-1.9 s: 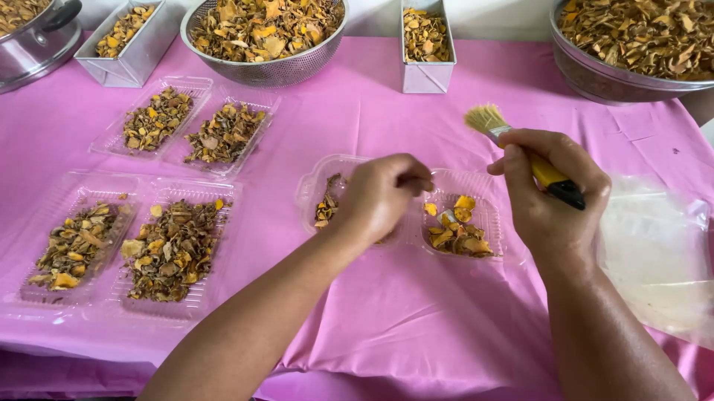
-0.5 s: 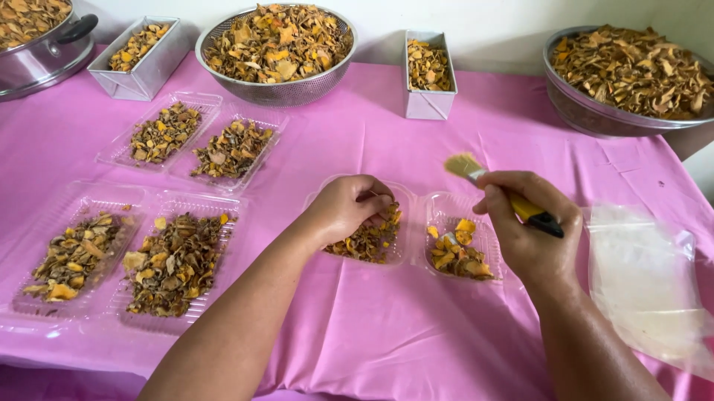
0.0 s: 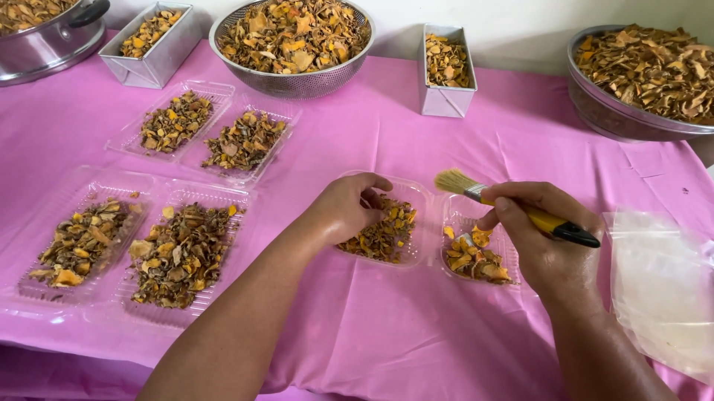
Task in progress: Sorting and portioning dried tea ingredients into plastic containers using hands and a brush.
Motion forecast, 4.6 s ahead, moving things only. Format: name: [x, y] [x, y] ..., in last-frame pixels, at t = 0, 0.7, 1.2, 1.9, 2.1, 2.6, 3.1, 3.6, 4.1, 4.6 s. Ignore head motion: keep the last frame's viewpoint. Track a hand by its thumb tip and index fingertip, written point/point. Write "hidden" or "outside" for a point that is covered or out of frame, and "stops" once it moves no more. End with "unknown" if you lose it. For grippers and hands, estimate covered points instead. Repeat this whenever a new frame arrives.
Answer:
yellow-handled paintbrush: [514, 208] [497, 218] [497, 219] [501, 219] [490, 224] [474, 229] [490, 211] [495, 213] [500, 205] [484, 216]
left hand: [378, 217]/[391, 191] [392, 206]/[392, 207] [388, 231]/[398, 240] [390, 195]/[395, 188] [390, 196]/[395, 195] [393, 194]/[396, 187] [400, 193]/[403, 187] [396, 188]/[399, 182] stops
right hand: [500, 200]/[489, 193] [479, 210]/[470, 205] [479, 211]/[469, 208] [483, 209]/[473, 204] [472, 220]/[465, 213] [455, 230]/[449, 220] [469, 211]/[465, 201] [491, 212]/[481, 202] [484, 201]/[478, 194] [469, 213]/[462, 204]

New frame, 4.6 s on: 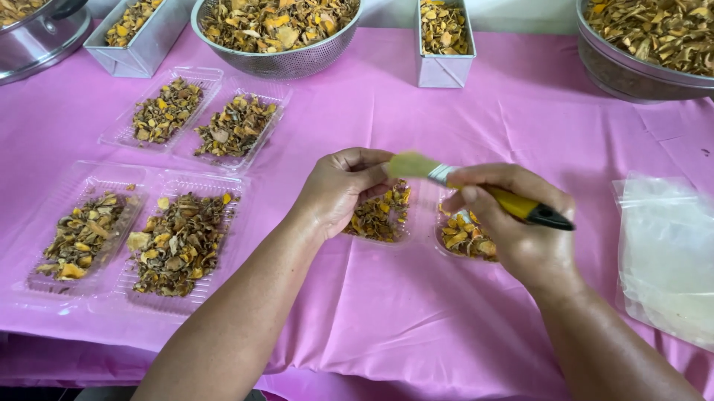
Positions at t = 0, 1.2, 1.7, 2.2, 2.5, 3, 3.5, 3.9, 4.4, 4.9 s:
yellow-handled paintbrush: [479, 192] [474, 199] [467, 191] [537, 155] [562, 142] [562, 145] [547, 151] [527, 161] [476, 197] [476, 191]
brown dried tea slice: hidden [389, 161] [396, 168] [403, 175] [441, 189] hidden hidden hidden hidden hidden
left hand: [388, 171]/[392, 157] [388, 169]/[383, 145] [388, 176]/[388, 142] [397, 182]/[399, 151] [436, 196]/[446, 186] [364, 206]/[366, 217] [354, 206]/[366, 211] [380, 189]/[384, 183] [371, 176]/[384, 154] [389, 175]/[397, 156]
right hand: [462, 190]/[455, 180] [453, 209]/[445, 183] [458, 194]/[447, 192] [527, 155]/[516, 145] [553, 139]/[542, 137] [551, 144]/[538, 143] [539, 150]/[526, 151] [517, 158]/[509, 163] [464, 198]/[454, 198] [468, 196]/[455, 194]

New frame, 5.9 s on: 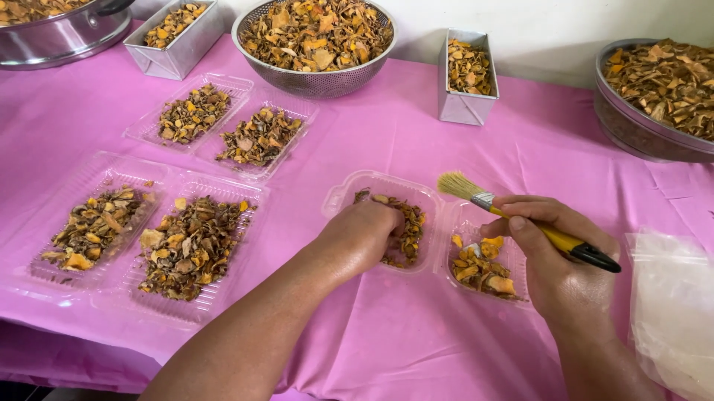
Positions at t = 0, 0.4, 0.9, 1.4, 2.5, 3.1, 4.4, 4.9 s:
yellow-handled paintbrush: [527, 223] [522, 229] [499, 234] [521, 214] [515, 222] [498, 243] [502, 251] [546, 311]
thin yellow dried tea slice: hidden hidden hidden [420, 192] [445, 215] hidden hidden hidden
left hand: [375, 249]/[379, 244] [389, 209]/[403, 188] [404, 215]/[411, 177] [411, 201]/[410, 157] [428, 213]/[431, 211] [409, 194]/[415, 191] [384, 224]/[389, 225] [380, 209]/[404, 212]
right hand: [513, 217]/[504, 216] [510, 229]/[499, 222] [486, 234]/[475, 235] [505, 213]/[498, 213] [493, 222]/[491, 205] [476, 248]/[468, 233] [481, 265]/[476, 263] unknown

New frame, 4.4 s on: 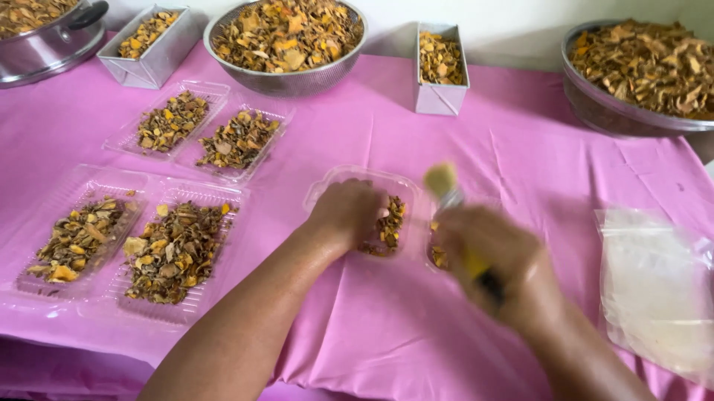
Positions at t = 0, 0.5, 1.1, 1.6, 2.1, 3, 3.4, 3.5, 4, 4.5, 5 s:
yellow-handled paintbrush: [464, 234] [514, 289] [559, 339] [517, 296] [482, 214] [479, 208] [468, 219] [457, 217] [458, 207] [448, 229] [460, 225]
brown-orange dried tea slice: hidden hidden hidden hidden hidden [389, 192] [393, 193] [394, 194] [400, 196] [421, 230] [431, 218]
left hand: [365, 218]/[371, 218] [358, 203]/[382, 205] [353, 207]/[359, 222] [341, 231]/[347, 238] [342, 221]/[346, 225] [379, 200]/[388, 174] [376, 199]/[387, 168] [379, 198]/[387, 164] [394, 205]/[399, 167] [408, 228]/[425, 203] [432, 228]/[436, 217]

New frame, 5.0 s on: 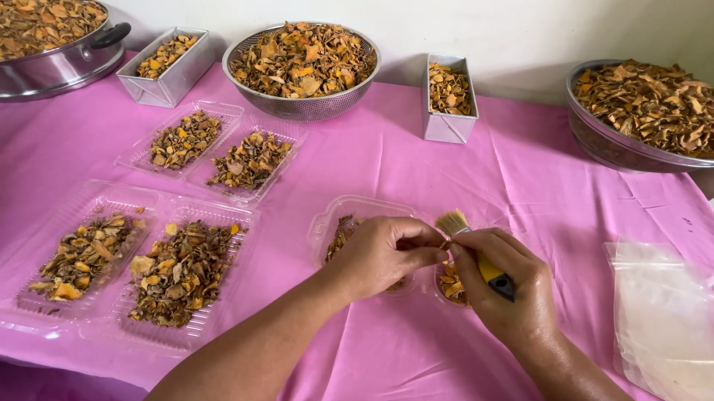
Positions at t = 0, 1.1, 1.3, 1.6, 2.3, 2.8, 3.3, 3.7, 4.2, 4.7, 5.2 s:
yellow-handled paintbrush: [476, 255] [542, 220] [556, 216] [562, 211] [542, 219] [532, 227] [519, 232] [508, 240] [490, 253] [520, 230] [554, 217]
brown-orange dried tea slice: [446, 246] [412, 212] [437, 228] hidden hidden hidden hidden hidden hidden hidden hidden
left hand: [447, 256]/[450, 245] [404, 217]/[406, 220] [432, 229]/[429, 230] [456, 252]/[467, 259] [373, 252]/[381, 250] [365, 250]/[368, 253] [385, 230]/[384, 228] [385, 237]/[385, 228] [402, 227]/[405, 220] [406, 232]/[409, 224] [446, 264]/[459, 269]
right hand: [458, 247]/[453, 245] [530, 205]/[524, 201] [547, 198]/[542, 194] [556, 194]/[551, 190] [532, 203]/[527, 201] [522, 212]/[516, 210] [506, 219]/[498, 218] [492, 229]/[484, 228] [483, 246]/[470, 242] [513, 224]/[503, 222] [547, 202]/[538, 200]

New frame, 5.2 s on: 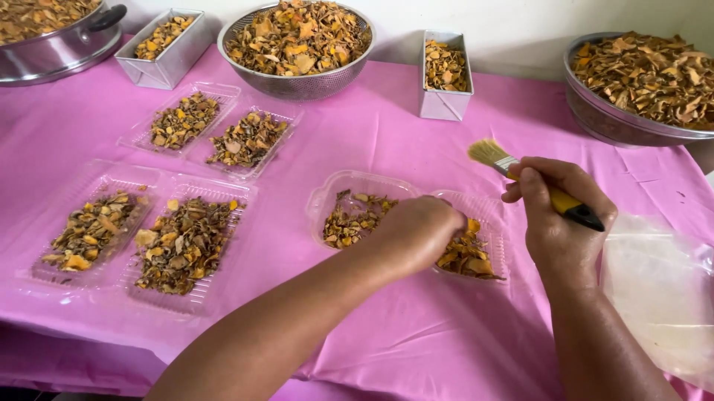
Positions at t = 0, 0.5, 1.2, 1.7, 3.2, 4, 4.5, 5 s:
yellow-handled paintbrush: [534, 184] [525, 186] [512, 193] [510, 197] [474, 216] [452, 220] [462, 208] [520, 188]
small dried tea piece: hidden hidden hidden hidden [392, 196] [430, 217] [420, 204] [401, 187]
left hand: [435, 235]/[447, 240] [373, 234]/[374, 234] [389, 231]/[399, 218] [382, 212]/[380, 209] [388, 194]/[392, 178] [433, 219]/[442, 192] [415, 204]/[418, 202] [399, 189]/[401, 185]
right hand: [528, 169]/[520, 167] [520, 175]/[510, 174] [505, 180]/[494, 181] [500, 184]/[491, 184] [462, 212]/[454, 205] [431, 225]/[433, 221] [444, 220]/[442, 207] [511, 180]/[503, 176]

